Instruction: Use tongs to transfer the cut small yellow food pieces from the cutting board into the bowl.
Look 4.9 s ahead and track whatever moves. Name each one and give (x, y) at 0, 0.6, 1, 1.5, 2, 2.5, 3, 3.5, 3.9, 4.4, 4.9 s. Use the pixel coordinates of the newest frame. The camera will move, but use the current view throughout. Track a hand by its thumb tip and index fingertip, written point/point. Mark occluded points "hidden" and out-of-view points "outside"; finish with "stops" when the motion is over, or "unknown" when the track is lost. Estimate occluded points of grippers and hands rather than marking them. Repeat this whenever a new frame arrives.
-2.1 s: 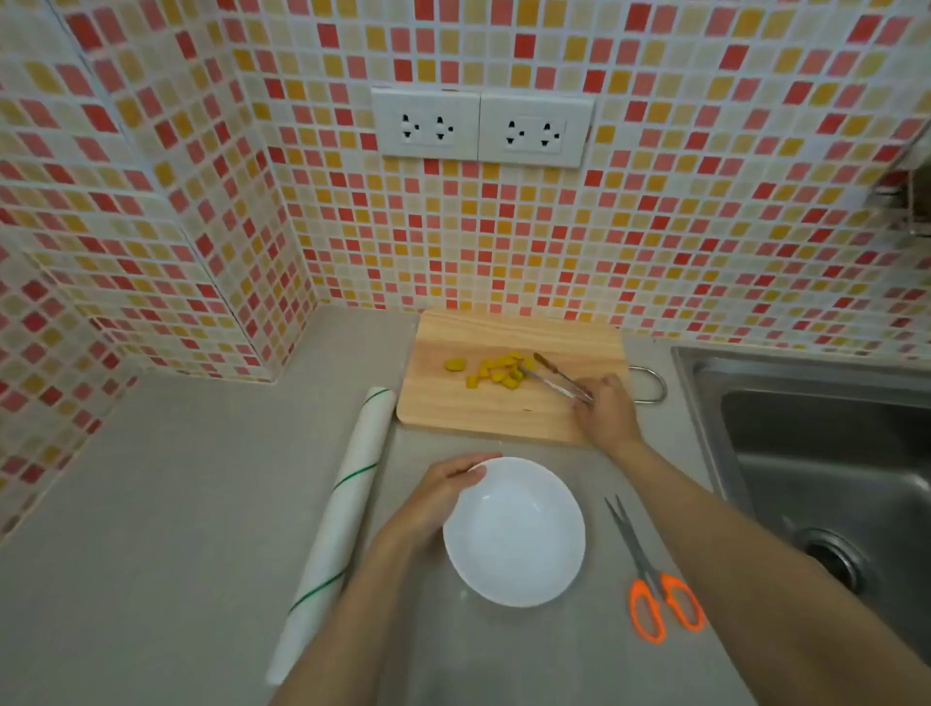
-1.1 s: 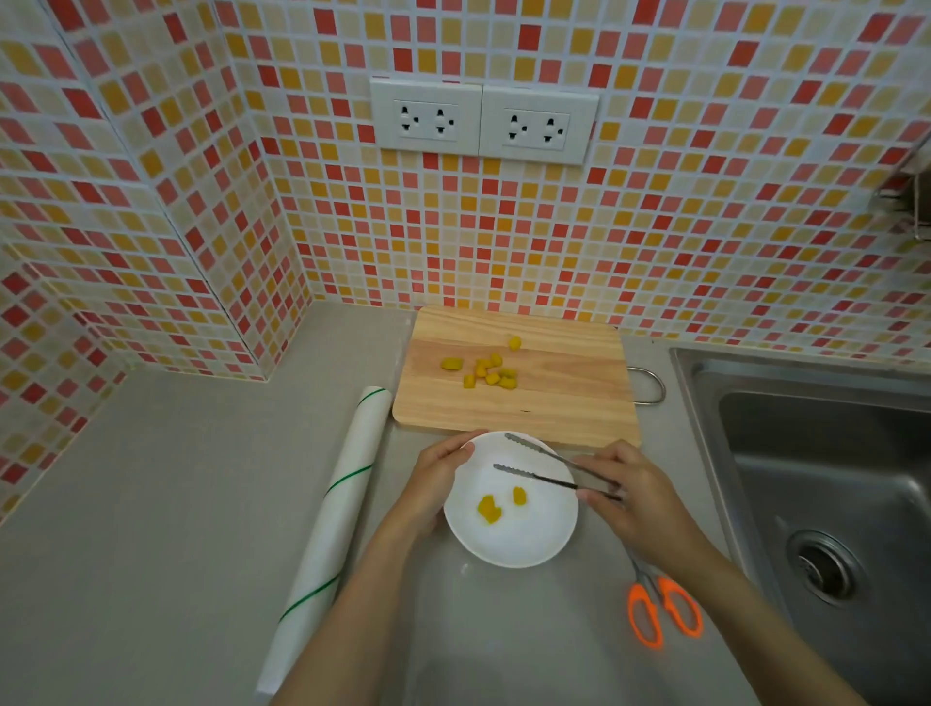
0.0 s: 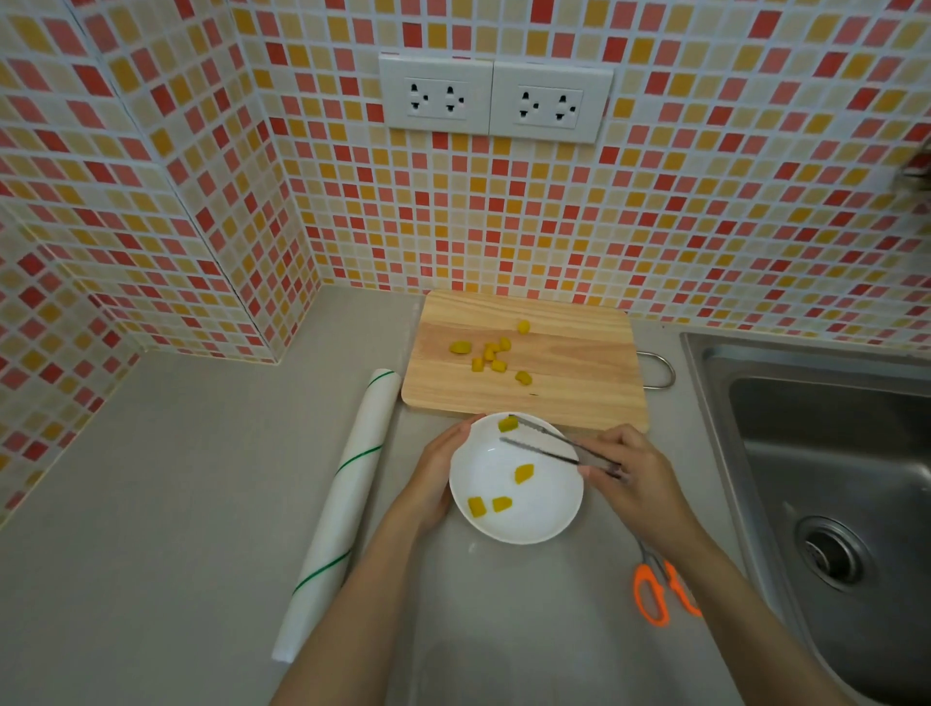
metal tongs: (564, 448) (559, 397) (570, 414) (564, 376) (529, 371) (554, 464) (558, 351) (529, 357) (559, 395) (579, 400) (494, 356)
small yellow food piece: (508, 424) (494, 488) (494, 488) (494, 488) (494, 488) (494, 488) (494, 488) (494, 488) (494, 488) (494, 488) hidden
small yellow food piece: (524, 377) (524, 377) (528, 387) (520, 491) stops
small yellow food piece: hidden hidden hidden hidden (487, 360) (495, 451) (490, 466) stops
small yellow food piece: (499, 365) (499, 365) (499, 365) (499, 365) (500, 365) (515, 456) (513, 465) stops
small yellow food piece: (505, 344) (505, 344) (505, 344) (505, 344) (505, 344) (505, 344) (505, 344) (503, 347) (517, 373) hidden hidden
small yellow food piece: hidden hidden hidden hidden (492, 347) (492, 347) (492, 347) (494, 345) (507, 370) hidden hidden
right hand: (582, 467)/(570, 432) (570, 413)/(567, 394) (585, 431)/(580, 408) (576, 395)/(572, 368) (542, 384)/(535, 368) (570, 476)/(553, 450) (565, 371)/(565, 346) (546, 372)/(535, 360) (577, 408)/(564, 387) (595, 421)/(587, 388) (508, 368)/(503, 357)

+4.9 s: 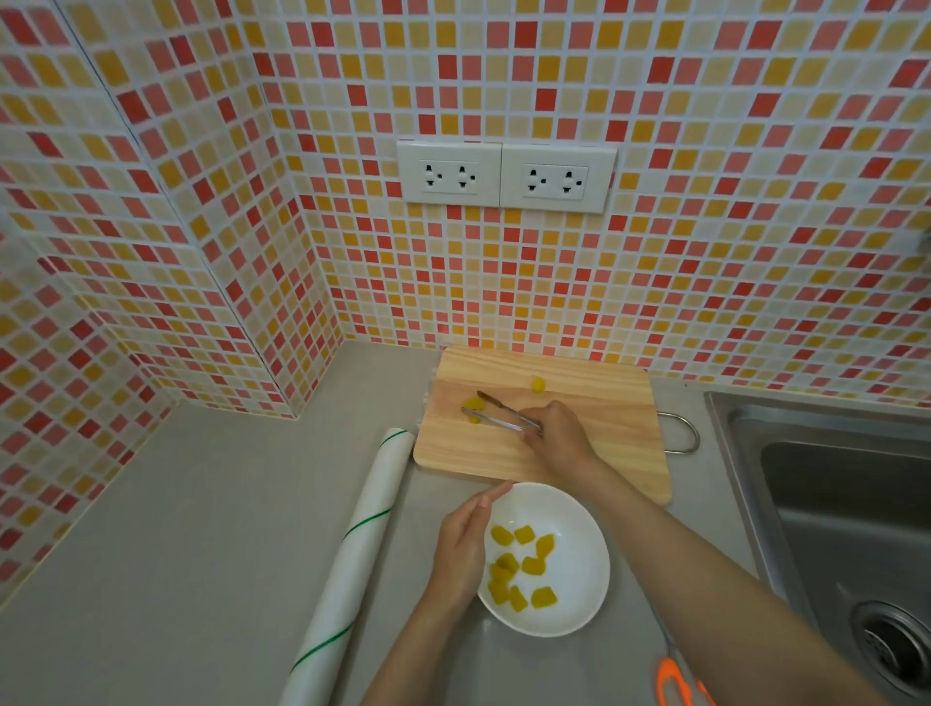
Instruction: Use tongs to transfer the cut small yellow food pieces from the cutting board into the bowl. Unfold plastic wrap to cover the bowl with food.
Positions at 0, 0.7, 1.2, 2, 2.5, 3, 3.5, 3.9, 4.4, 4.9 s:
metal tongs: (508, 416) (551, 457) (610, 490) (571, 406) (601, 575) (619, 452) (608, 453) (622, 492) stops
plastic wrap roll with green stripe: (345, 579) (345, 579) (345, 579) (345, 579) (345, 579) (345, 579) (348, 574) (355, 593) (385, 682) (419, 613)
small yellow food piece: (473, 405) (501, 431) hidden hidden hidden hidden hidden hidden hidden hidden
small yellow food piece: (476, 416) (508, 442) hidden hidden hidden hidden hidden hidden hidden hidden
left hand: (486, 498)/(514, 485) (489, 498)/(517, 487) (485, 497)/(513, 485) (483, 499)/(512, 489) (484, 498)/(511, 485) (475, 491)/(485, 467) (365, 550)/(348, 518) (374, 590)/(353, 550) (358, 597)/(349, 541) (428, 564)/(427, 510)
right hand: (522, 429)/(517, 416) (570, 475)/(560, 448) (625, 510)/(614, 472) (586, 417)/(579, 408) (628, 603)/(607, 558) (625, 470)/(632, 453) (611, 476)/(633, 456) (385, 588)/(401, 556) (374, 606)/(347, 611) (429, 572)/(427, 561)

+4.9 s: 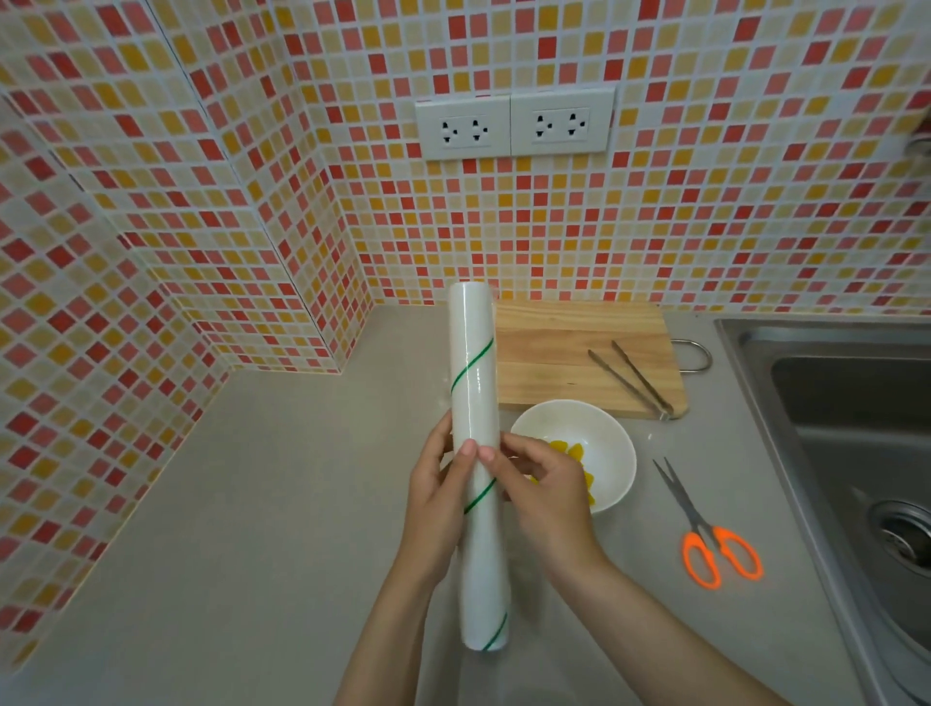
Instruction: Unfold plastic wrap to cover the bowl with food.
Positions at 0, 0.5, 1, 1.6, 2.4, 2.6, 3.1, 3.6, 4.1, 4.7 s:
plastic wrap roll with green stripe: (477, 466) (503, 456) (506, 482) (478, 451) (479, 474) (485, 468) (474, 460) (462, 454) (460, 455) (494, 453)
clear plastic wrap sheet: hidden hidden hidden (510, 360) (528, 431) (530, 429) (508, 474) (514, 506) (498, 480) (546, 460)
left hand: (478, 443)/(471, 409) (500, 442)/(490, 395) (507, 472)/(501, 419) (474, 425)/(485, 396) (514, 445)/(504, 414) (523, 430)/(506, 411) (492, 412)/(498, 418) (484, 395)/(418, 330) (449, 369)/(444, 318) (501, 400)/(471, 354)
right hand: (480, 448)/(478, 438) (529, 420)/(524, 418) (569, 325)/(561, 331) (502, 369)/(491, 372) (556, 358)/(550, 370) (570, 355)/(559, 369) (510, 520)/(512, 533) (533, 502)/(538, 521) (500, 400)/(505, 423) (585, 384)/(579, 401)

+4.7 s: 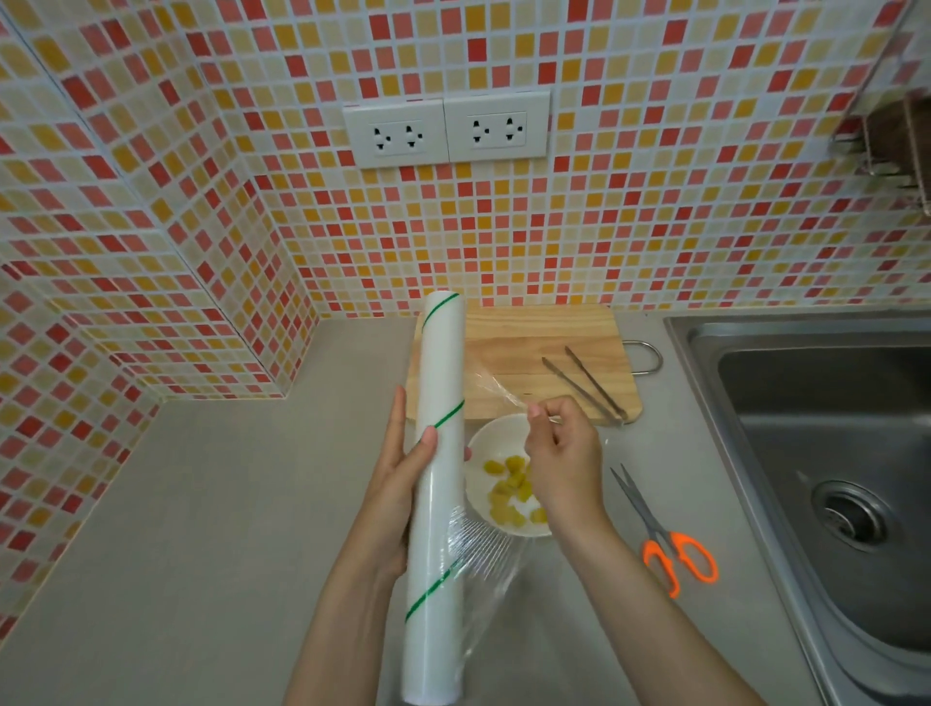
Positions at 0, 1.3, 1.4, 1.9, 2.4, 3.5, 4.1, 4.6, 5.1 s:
plastic wrap roll with green stripe: (438, 495) (425, 499) (415, 495) (410, 488) (398, 502) (445, 486) (437, 507) stops
clear plastic wrap sheet: (499, 488) (471, 495) (470, 494) (465, 502) (452, 516) (528, 482) stops
left hand: (445, 433)/(414, 380) (420, 439)/(460, 426) (411, 432)/(441, 412) (398, 425)/(429, 412) (392, 440)/(425, 424) (440, 416)/(429, 375) (443, 449)/(438, 409) (460, 459)/(451, 417) (463, 463)/(450, 416)
right hand: (535, 404)/(529, 424) (469, 365)/(468, 370) (497, 364)/(492, 365) (472, 421)/(473, 441) (458, 423)/(445, 449) (604, 396)/(591, 408) (606, 436)/(596, 450) (583, 458)/(584, 452) (568, 452)/(558, 456)

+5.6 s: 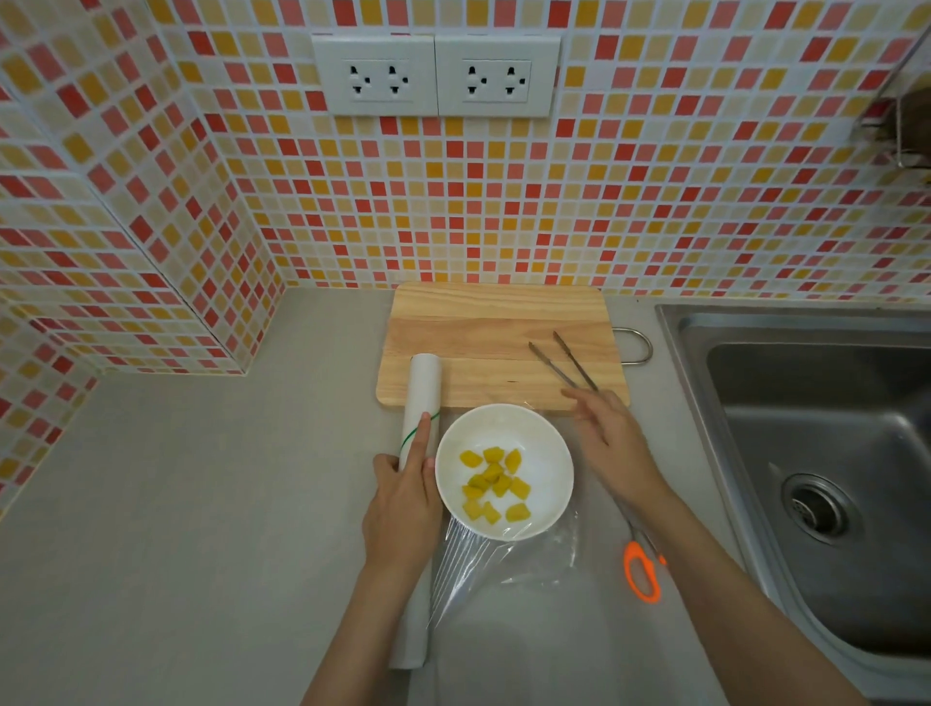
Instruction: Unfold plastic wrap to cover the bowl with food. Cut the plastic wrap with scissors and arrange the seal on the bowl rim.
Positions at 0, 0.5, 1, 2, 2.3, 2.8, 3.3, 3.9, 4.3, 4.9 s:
plastic wrap roll with green stripe: (416, 508) (415, 504) (415, 506) (424, 496) (420, 495) (408, 495) (382, 489) stops
orange-handled scissors: (639, 539) (639, 539) (639, 539) (639, 539) (639, 539) (639, 539) (639, 539) (639, 539) (661, 572) outside
clear plastic wrap sheet: (505, 486) (503, 484) (504, 483) (503, 471) (503, 472) (493, 470) (482, 467) (475, 454) stops
left hand: (433, 454)/(427, 407) (434, 456)/(420, 409) (433, 454)/(420, 408) (444, 447)/(430, 404) (435, 440)/(425, 397) (429, 436)/(415, 389) (404, 454)/(380, 400) (376, 453)/(367, 410) stops
right hand: (579, 415)/(561, 391) (536, 374)/(510, 387) (587, 394)/(531, 404) (590, 452)/(597, 432) (499, 508)/(545, 370) (499, 524)/(523, 385) (500, 521)/(521, 387) (579, 465)/(599, 437) (643, 546)/(666, 551) outside/(540, 692)

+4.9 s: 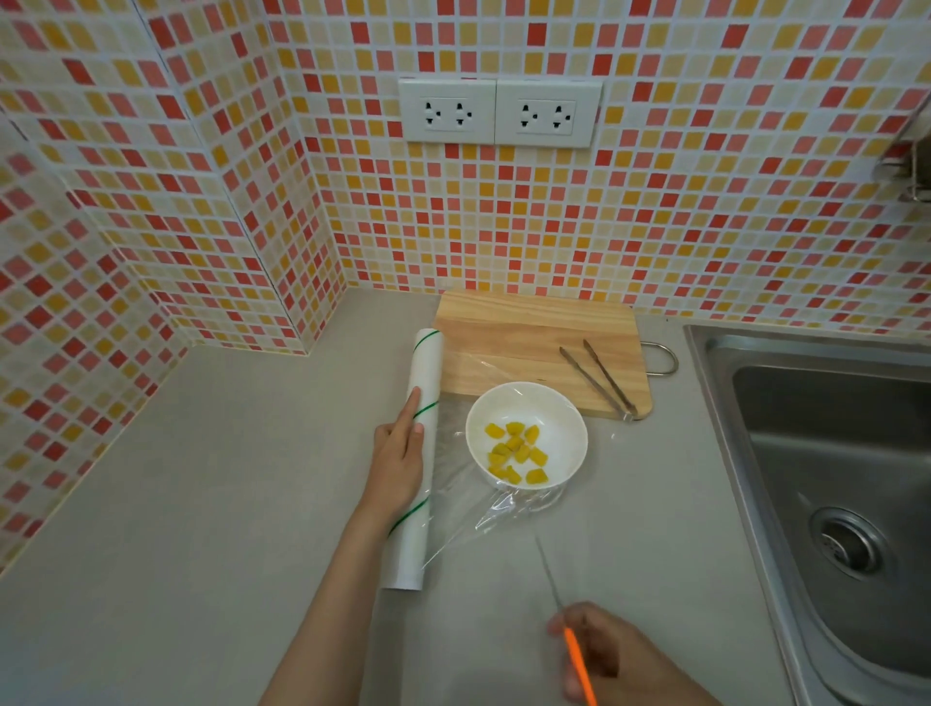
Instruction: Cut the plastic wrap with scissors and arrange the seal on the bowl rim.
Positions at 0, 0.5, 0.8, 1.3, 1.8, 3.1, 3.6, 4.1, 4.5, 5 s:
plastic wrap roll with green stripe: (415, 459) (414, 465) (412, 465) (405, 467) (396, 473) (381, 484) (373, 501) (363, 475) (374, 482) (375, 481)
orange-handled scissors: (566, 623) (448, 555) (443, 547) (431, 507) (408, 471) (397, 380) (410, 362) (588, 442) (614, 487) (611, 487)
left hand: (414, 422)/(411, 386) (412, 428)/(407, 393) (409, 429)/(404, 394) (403, 431)/(397, 395) (391, 437)/(387, 401) (375, 444)/(370, 406) (366, 464)/(357, 423) (378, 444)/(334, 395) (388, 452)/(350, 401) (394, 454)/(357, 405)
right hand: (554, 689)/(545, 641) (426, 590)/(444, 581) (420, 555)/(446, 574) (407, 505)/(451, 545) (392, 458)/(426, 514) (393, 349)/(415, 399) (400, 332)/(425, 383) (593, 457)/(593, 464) (621, 502)/(630, 496) (622, 495)/(625, 492)

